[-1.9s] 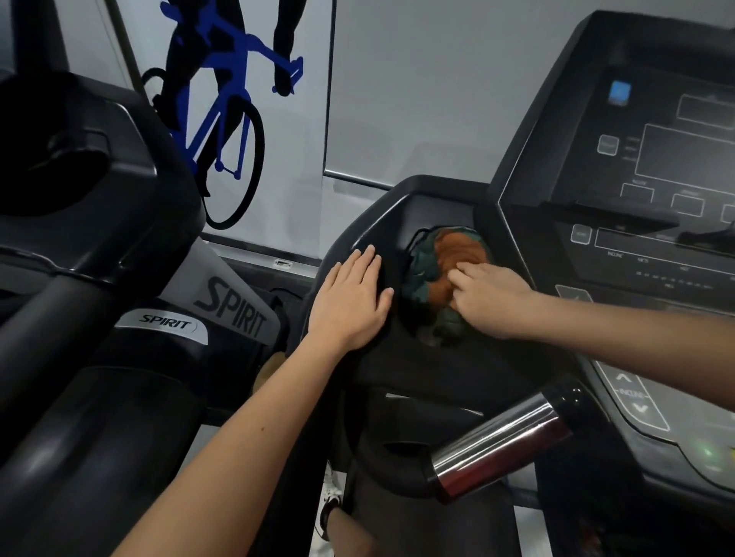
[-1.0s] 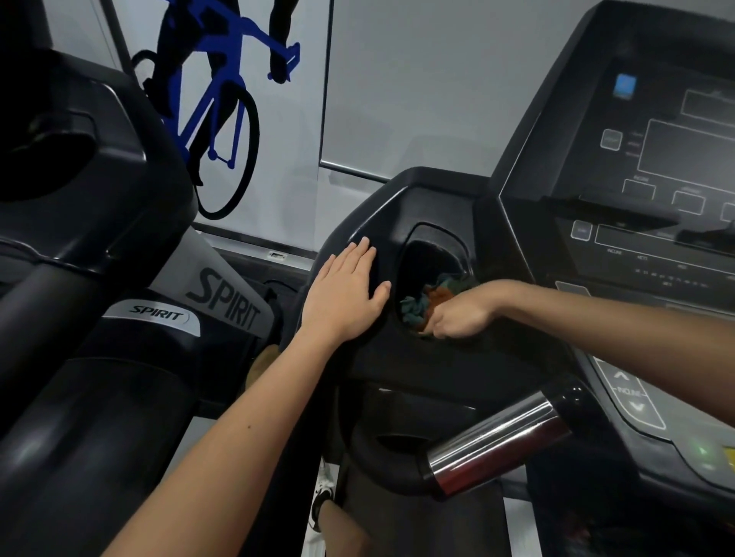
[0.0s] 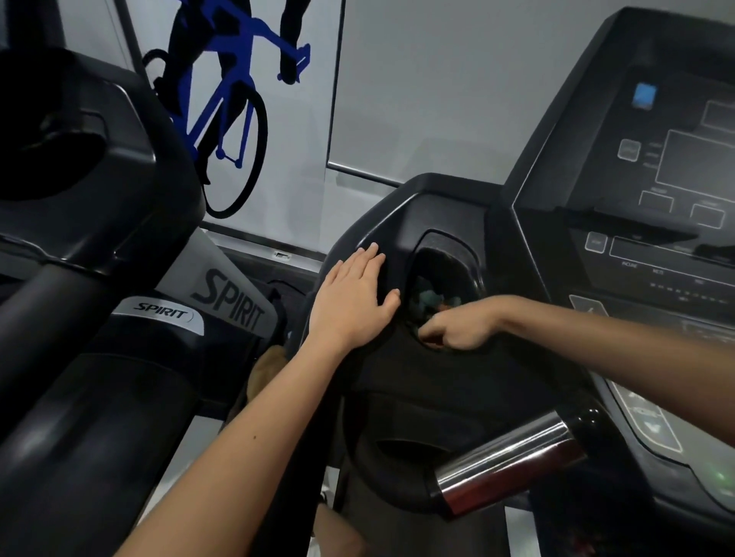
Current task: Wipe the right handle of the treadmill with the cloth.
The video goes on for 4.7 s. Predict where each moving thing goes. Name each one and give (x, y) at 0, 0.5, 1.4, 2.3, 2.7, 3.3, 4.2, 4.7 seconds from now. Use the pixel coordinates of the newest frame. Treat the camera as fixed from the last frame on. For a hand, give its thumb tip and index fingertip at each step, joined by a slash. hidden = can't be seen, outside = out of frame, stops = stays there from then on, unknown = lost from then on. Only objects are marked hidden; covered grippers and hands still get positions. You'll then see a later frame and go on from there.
orange and green cloth: (432, 303) (428, 290) (436, 327) (433, 329) (432, 297) (422, 301) (433, 298) (393, 296)
left hand: (394, 282)/(381, 242) (394, 284)/(382, 243) (396, 283)/(381, 242) (394, 284)/(381, 244) (394, 284)/(382, 243) (394, 283)/(381, 244) (394, 284)/(383, 245) (379, 269)/(379, 259)
right hand: (449, 339)/(429, 350) (420, 327)/(417, 318) (417, 318)/(410, 330) (446, 328)/(421, 341) (431, 340)/(414, 330) (408, 309)/(395, 305) (431, 333)/(436, 324) (398, 340)/(383, 294)

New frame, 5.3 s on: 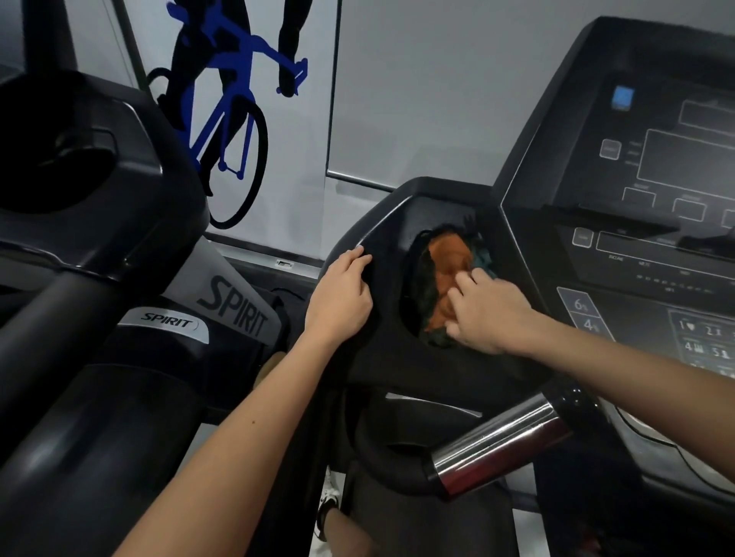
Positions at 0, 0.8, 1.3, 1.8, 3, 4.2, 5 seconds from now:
orange and green cloth: (446, 276) (429, 282) (486, 255) (632, 202) outside outside outside
left hand: (358, 275)/(367, 248) (393, 278)/(397, 265) (527, 218)/(509, 219) (666, 144)/(699, 141) outside outside outside
right hand: (438, 315)/(449, 286) (419, 272)/(431, 277) (509, 247)/(485, 217) (655, 214)/(635, 203) outside outside outside

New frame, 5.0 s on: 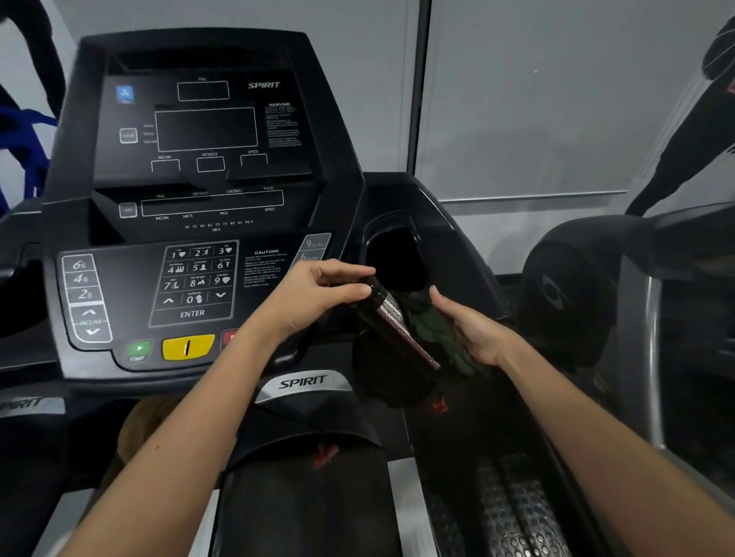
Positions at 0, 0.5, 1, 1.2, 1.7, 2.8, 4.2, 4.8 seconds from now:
orange and green cloth: (436, 333) (444, 332) (454, 360) (474, 365) (450, 367) (452, 353) (410, 325) (418, 326)
right hand: (421, 297)/(399, 314) (422, 304)/(406, 296) (450, 350)/(434, 356) (466, 363)/(456, 358) (447, 362)/(447, 339) (473, 380)/(441, 334) (409, 312)/(396, 293) (414, 316)/(391, 299)

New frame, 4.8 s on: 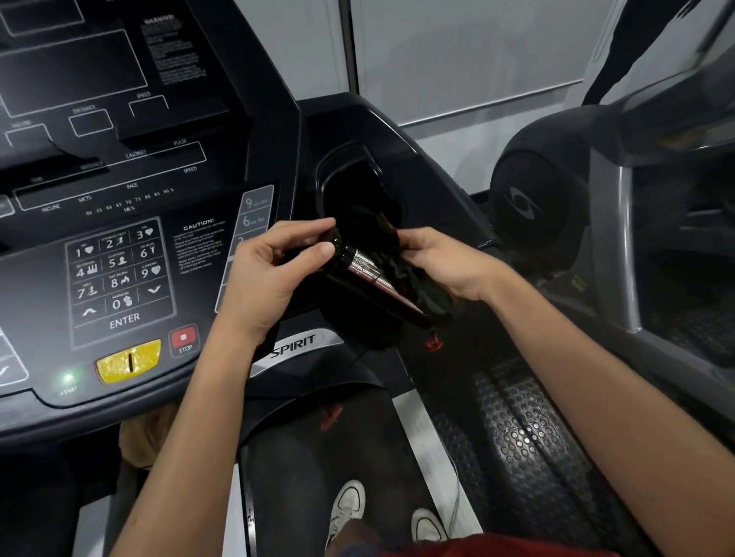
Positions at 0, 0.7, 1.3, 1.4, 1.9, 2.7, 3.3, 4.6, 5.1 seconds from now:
orange and green cloth: (400, 273) (440, 308) (434, 328) (421, 319) (434, 301) (367, 266) (362, 258) (398, 277) (447, 298)
right hand: (392, 263)/(362, 250) (448, 325)/(435, 302) (446, 334)/(434, 324) (442, 325)/(431, 319) (443, 289)/(423, 276) (363, 254)/(343, 240) (357, 252)/(344, 240) (412, 283)/(382, 259) (429, 288)/(407, 281)

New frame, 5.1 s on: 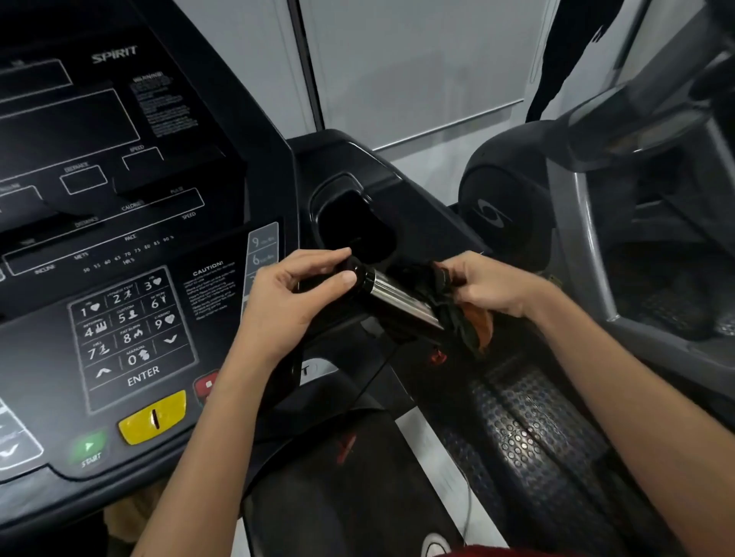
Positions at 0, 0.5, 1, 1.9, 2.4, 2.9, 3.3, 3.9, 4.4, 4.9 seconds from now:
orange and green cloth: (457, 310) (458, 310) (439, 306) (370, 285) (434, 326) (426, 313) (383, 297) (440, 311) (454, 309) (432, 306)
right hand: (438, 304)/(417, 299) (445, 307)/(431, 306) (421, 292)/(409, 293) (357, 287)/(354, 267) (459, 338)/(445, 334) (422, 322)/(419, 325) (383, 316)/(385, 271) (419, 293)/(405, 282) (434, 312)/(402, 299) (408, 286)/(395, 287)

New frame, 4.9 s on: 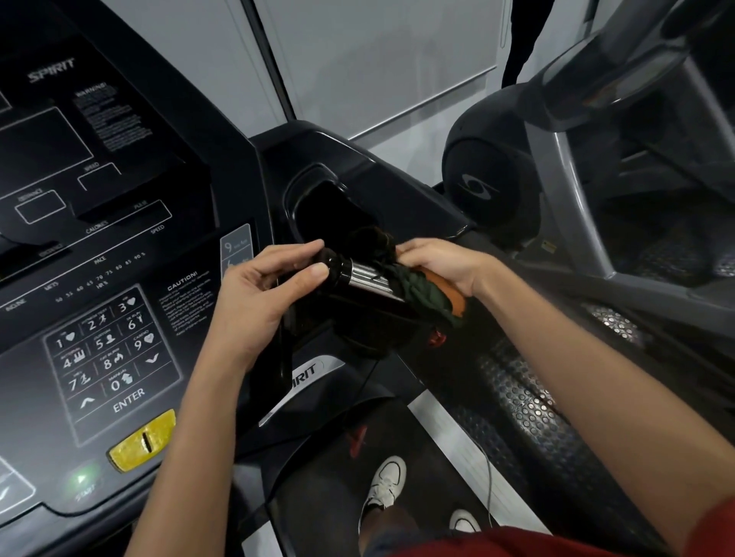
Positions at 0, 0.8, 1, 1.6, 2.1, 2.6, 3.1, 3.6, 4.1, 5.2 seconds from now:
orange and green cloth: (418, 287) (403, 297) (437, 307) (390, 296) (368, 272) (422, 278) (442, 286) (412, 279) (335, 260) (427, 308)
right hand: (392, 271)/(377, 273) (402, 320)/(406, 271) (458, 321)/(438, 278) (399, 303)/(380, 302) (372, 263)/(339, 241) (404, 269)/(376, 275) (439, 275)/(403, 293) (383, 285)/(362, 282) (379, 274)/(336, 243) (468, 316)/(433, 294)

